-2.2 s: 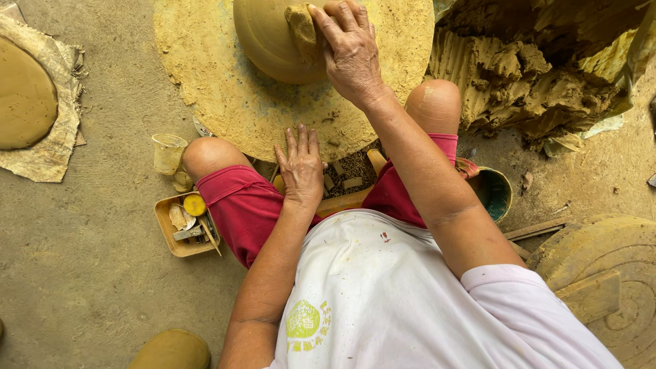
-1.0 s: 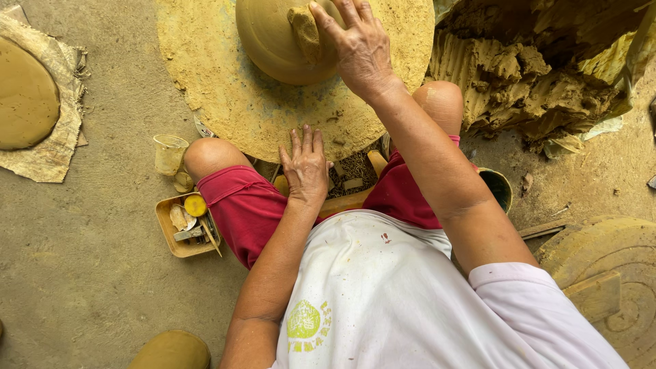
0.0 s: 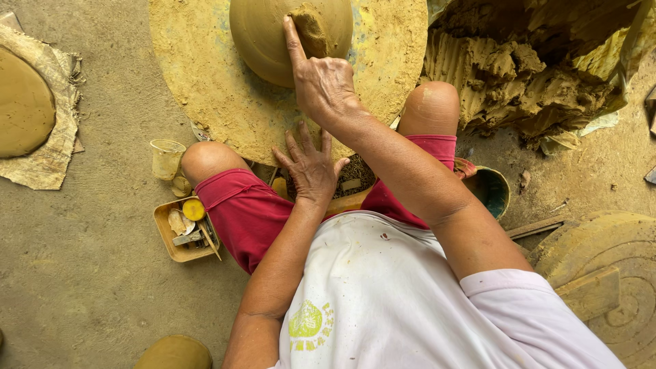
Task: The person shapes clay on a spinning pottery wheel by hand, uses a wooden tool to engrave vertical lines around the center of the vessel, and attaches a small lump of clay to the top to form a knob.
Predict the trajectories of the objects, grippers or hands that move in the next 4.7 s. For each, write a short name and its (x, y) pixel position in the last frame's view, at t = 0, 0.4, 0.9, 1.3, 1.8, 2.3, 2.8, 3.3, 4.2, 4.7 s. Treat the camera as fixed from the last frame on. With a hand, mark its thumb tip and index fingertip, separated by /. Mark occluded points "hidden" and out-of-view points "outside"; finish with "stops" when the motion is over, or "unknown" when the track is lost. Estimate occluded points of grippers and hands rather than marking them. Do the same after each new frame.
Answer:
round clay-covered pottery wheel: (288, 92) (296, 92) (297, 94) (298, 95) (305, 96) (288, 89) (295, 101) (305, 109) (299, 111) (288, 113)
domed clay vessel with knob: (289, 35) (302, 34) (306, 33) (307, 30) (325, 29) (329, 25) (311, 27) (314, 34) (304, 33) (290, 33)
left hand: (347, 163)/(325, 123) (332, 165)/(323, 132) (357, 163)/(346, 134) (344, 163)/(340, 145) (346, 178)/(335, 144) (349, 185)/(343, 155) (354, 197)/(342, 162) (346, 202)/(332, 163) (369, 212)/(354, 176) (291, 165)/(255, 122)
right hand: (317, 71)/(296, 18) (352, 86)/(325, 47) (357, 95)/(369, 50) (370, 78)/(374, 32) (454, 40)/(471, 34) (624, 70)/(629, 91) (579, 82)/(594, 63) (586, 92)/(590, 86) (567, 104)/(565, 95) (555, 102)/(568, 87)

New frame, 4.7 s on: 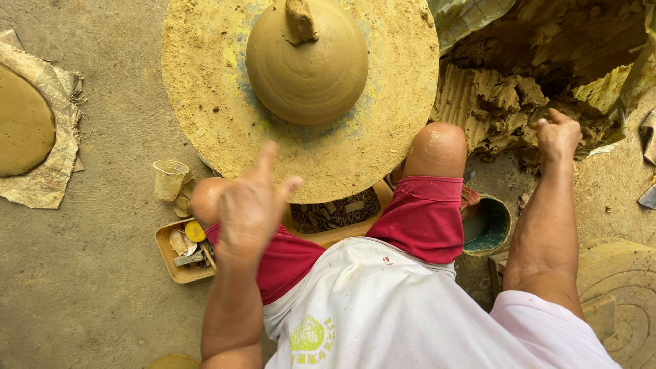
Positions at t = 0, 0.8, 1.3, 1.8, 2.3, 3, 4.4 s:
left hand: (298, 182)/(265, 143) (275, 29)/(272, 12) (289, 29)/(276, 8) (293, 37)/(281, 14) (297, 43)/(285, 17) (265, 24)/outside (270, 34)/outside
right hand: (543, 123)/(554, 109) (311, 24)/outside (299, 33)/(290, 16) (297, 39)/(287, 17) (300, 48)/(289, 19) (321, 7)/outside (318, 41)/outside

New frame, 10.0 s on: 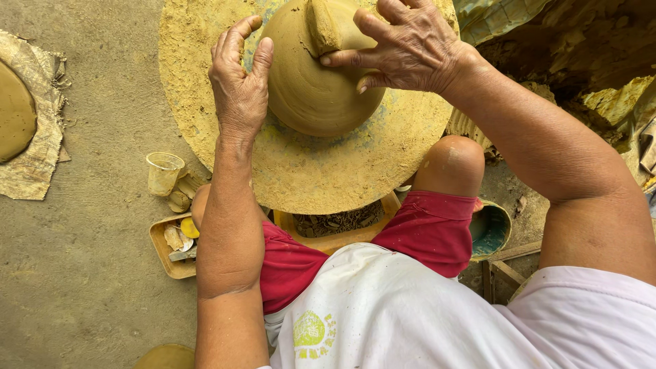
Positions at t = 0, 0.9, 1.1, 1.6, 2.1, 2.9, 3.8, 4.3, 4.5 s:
left hand: (272, 42)/(258, 21) (275, 42)/(260, 19) (278, 45)/(263, 23) (295, 54)/(272, 22) (289, 54)/(268, 25) (285, 54)/(264, 24) (284, 49)/(259, 13) (277, 29)/outside (291, 36)/outside
right hand: (360, 94)/(329, 63) (340, 112)/(320, 69) (323, 116)/(314, 58) (314, 105)/(349, 48) (342, 82)/(343, 34) (374, 84)/(336, 55) (354, 131)/(330, 99) (388, 86)/(375, 63) (390, 82)/(377, 60)

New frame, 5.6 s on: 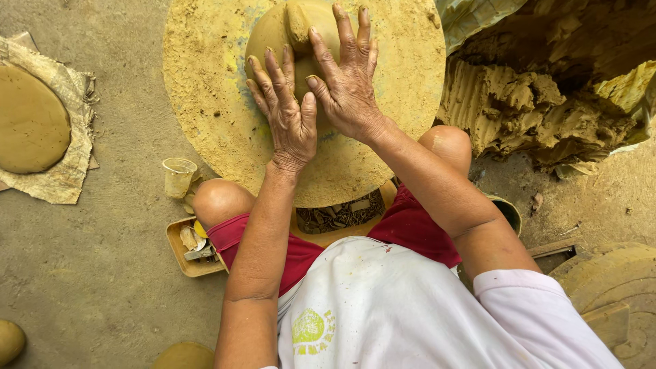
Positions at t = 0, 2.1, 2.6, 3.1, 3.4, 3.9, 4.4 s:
round clay-covered pottery wheel: (318, 146) (318, 146) (318, 146) (318, 146) (318, 146) (318, 146) (303, 125)

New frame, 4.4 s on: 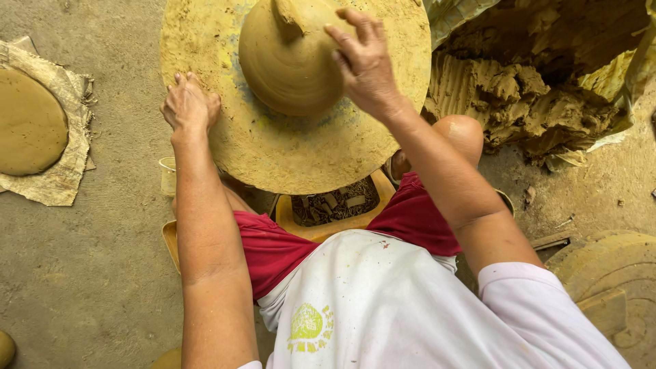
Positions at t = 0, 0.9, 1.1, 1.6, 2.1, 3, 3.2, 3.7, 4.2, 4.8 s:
round clay-covered pottery wheel: (295, 124) (315, 126) (317, 128) (310, 120) (301, 119) stops
domed clay vessel with knob: (295, 56) (309, 64) (314, 68) (308, 59) stops
left hand: (205, 99)/(188, 78) (332, 182)/(309, 179) (329, 181)/(311, 177) (251, 110)/(226, 94) (259, 104)/(225, 100) (241, 69)/(227, 56) (239, 65)/(225, 53) (235, 66)/(220, 55) stops
right hand: (338, 49)/(331, 27) (323, 82)/(326, 70) (346, 87)/(348, 74) (344, 83)/(344, 62) (359, 45)/(355, 28) (345, 39)/(338, 24) (341, 35)/(327, 22) (342, 29)/(337, 26) (351, 35)/(354, 34) (375, 43)/(381, 47)

